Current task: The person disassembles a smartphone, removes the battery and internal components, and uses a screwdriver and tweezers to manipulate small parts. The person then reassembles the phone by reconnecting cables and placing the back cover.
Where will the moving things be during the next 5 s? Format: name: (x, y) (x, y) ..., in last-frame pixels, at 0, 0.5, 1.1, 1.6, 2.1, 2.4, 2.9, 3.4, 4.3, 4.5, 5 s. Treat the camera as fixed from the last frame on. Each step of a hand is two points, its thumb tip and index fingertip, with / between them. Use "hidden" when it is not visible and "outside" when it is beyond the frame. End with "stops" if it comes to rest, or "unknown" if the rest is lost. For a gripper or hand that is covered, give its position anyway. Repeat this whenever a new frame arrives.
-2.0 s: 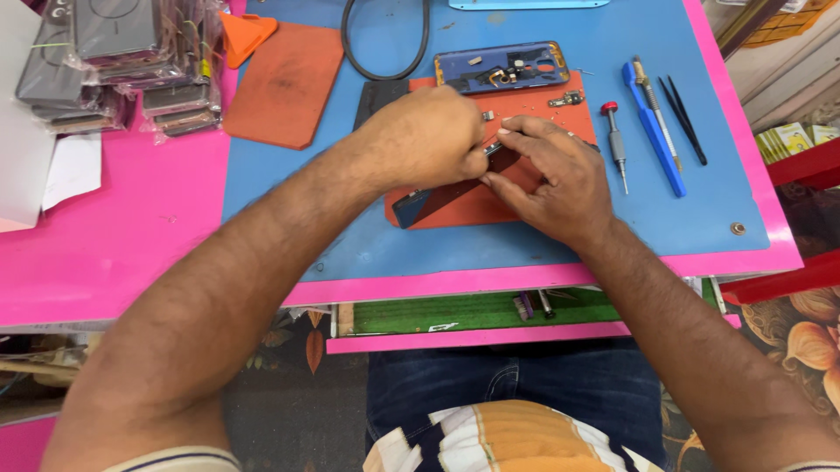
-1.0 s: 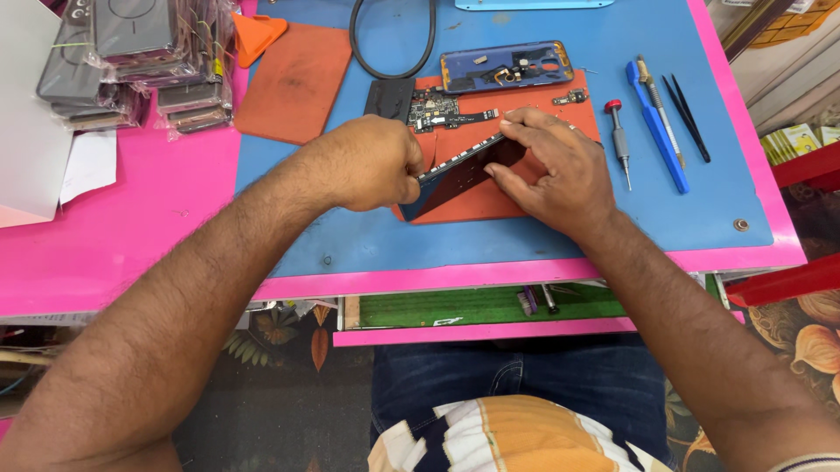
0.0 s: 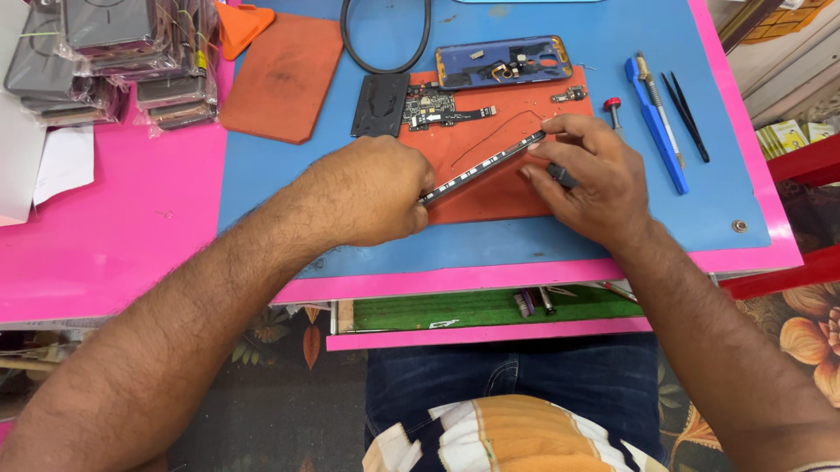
phone middle frame, black and silver: (480, 168) (482, 169) (483, 169) (473, 184) (477, 175) (478, 175) (479, 176) (521, 155) (468, 197) (485, 163) (457, 177)
phone display panel with flex cable: (482, 172) (484, 173) (484, 172) (474, 187) (478, 178) (479, 178) (480, 179) (523, 158) (471, 201) (490, 168) (467, 177)
left hand: (414, 216)/(408, 207) (415, 218)/(408, 209) (450, 197)/(440, 184) (522, 159)/(487, 180) (520, 151)/(479, 176) (518, 154)/(479, 178) (520, 155)/(480, 179) (549, 159)/(507, 178) (544, 166)/(542, 135) (541, 152)/(548, 62) (498, 185)/(503, 61)
right hand: (525, 171)/(540, 149) (528, 167)/(533, 155) (544, 157)/(540, 147) (548, 158)/(549, 146) (547, 158)/(561, 138) (554, 158)/(560, 134) (558, 158)/(559, 143) (551, 161)/(563, 151) (541, 167)/(555, 152) (564, 127)/(567, 122) (499, 142)/(508, 156)

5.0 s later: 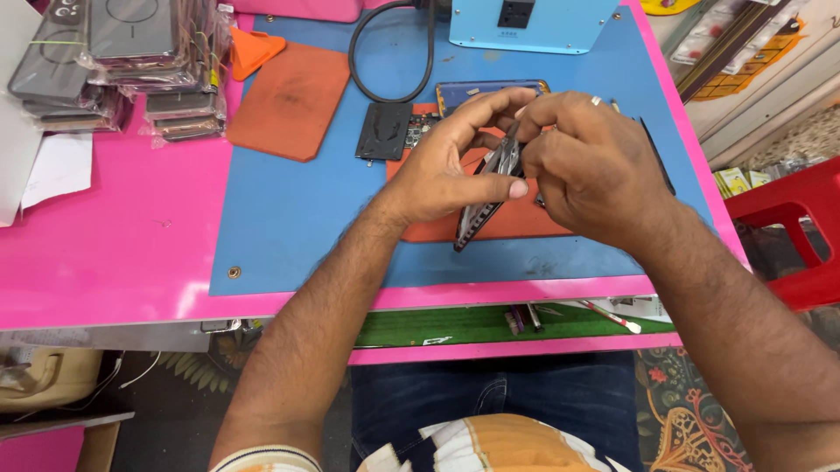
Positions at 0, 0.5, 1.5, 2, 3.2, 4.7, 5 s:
phone middle frame, black and silver: (488, 184) (498, 185) (502, 197) (503, 198) (505, 197) (493, 219) (494, 219)
phone display panel with flex cable: (497, 184) (518, 183) (524, 196) (523, 197) (521, 196) (509, 220) (509, 220)
left hand: (523, 191)/(530, 92) (518, 227)/(516, 113) (521, 244)/(526, 141) (522, 245)/(535, 145) (519, 246)/(534, 141) (504, 267)/(536, 158) (503, 269)/(537, 161)
right hand: (527, 156)/(538, 165) (550, 156)/(552, 108) (542, 161)/(527, 134) (542, 149)/(533, 135) (545, 139)/(541, 131) (493, 141)/(479, 149) (494, 144)/(476, 158)

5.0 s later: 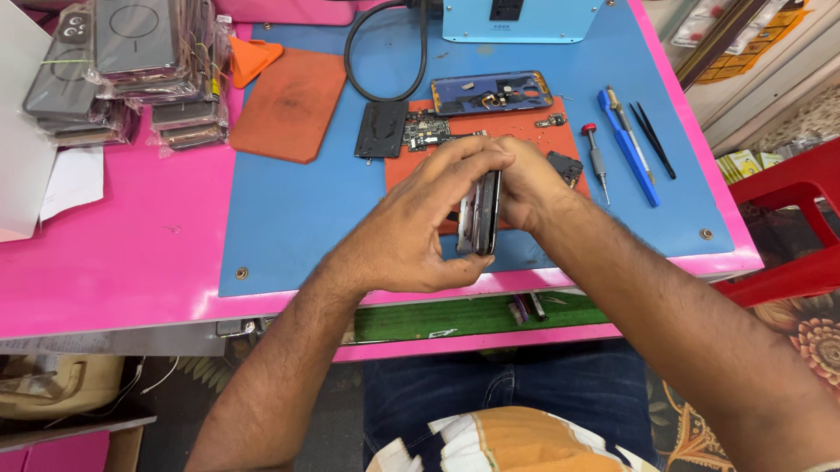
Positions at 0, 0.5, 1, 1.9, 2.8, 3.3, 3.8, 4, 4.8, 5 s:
phone middle frame, black and silver: (476, 214) (471, 194) (494, 139) (495, 136) (474, 140) (465, 145) (456, 147) (447, 152) (420, 129) (409, 121)
phone display panel with flex cable: (492, 214) (484, 193) (506, 137) (508, 137) (508, 150) (535, 157) (557, 174) (558, 178) (561, 111) (557, 99)
left hand: (484, 262)/(508, 152) (476, 242)/(489, 142) (508, 163)/(498, 58) (502, 156)/(494, 53) (487, 161)/(471, 59) (477, 168)/(456, 76) (478, 203)/(449, 95) (474, 211)/(451, 120) (428, 149)/(408, 100) (383, 117)/(401, 107)
right hand: (476, 140)/(459, 155) (482, 146)/(468, 151) (519, 163)/(516, 78) (515, 146)/(520, 84) (527, 144)/(530, 87) (562, 168)/(573, 105) (545, 185)/(612, 118) (542, 200)/(562, 148) (553, 130)/(555, 112) (554, 115)/(555, 101)

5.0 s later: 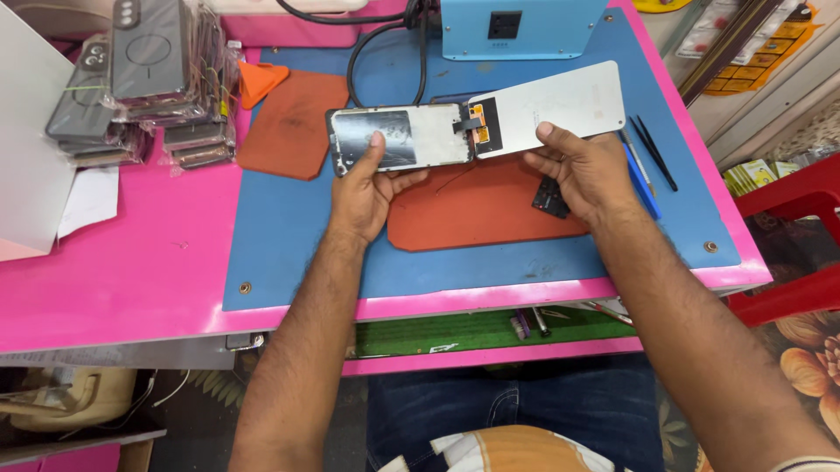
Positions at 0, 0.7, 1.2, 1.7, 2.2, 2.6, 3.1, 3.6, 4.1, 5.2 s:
phone middle frame, black and silver: (402, 138) (411, 142) (468, 199) (474, 193) stops
phone display panel with flex cable: (549, 111) (580, 89) (525, 39) (535, 31) (529, 50) (484, 26) (483, 24) (475, 26) (463, 27) (458, 44)
left hand: (377, 134)/(396, 123) (392, 136)/(402, 128) (473, 180)/(469, 161) (484, 181)/(449, 163) (472, 118)/(487, 107) (451, 100)/(460, 85) (451, 98)/(459, 81) (455, 101)/(462, 85) (457, 108)/(462, 94) (464, 115)/(467, 103)
right hand: (545, 128)/(547, 113) (590, 100)/(580, 91) (541, 43)/(538, 28) (550, 30)/(549, 10) (542, 41)/(537, 26) (521, 74)/(512, 48) (523, 82)/(511, 55) (495, 98)/(505, 54) (499, 91)/(488, 61) (496, 96)/(490, 69)

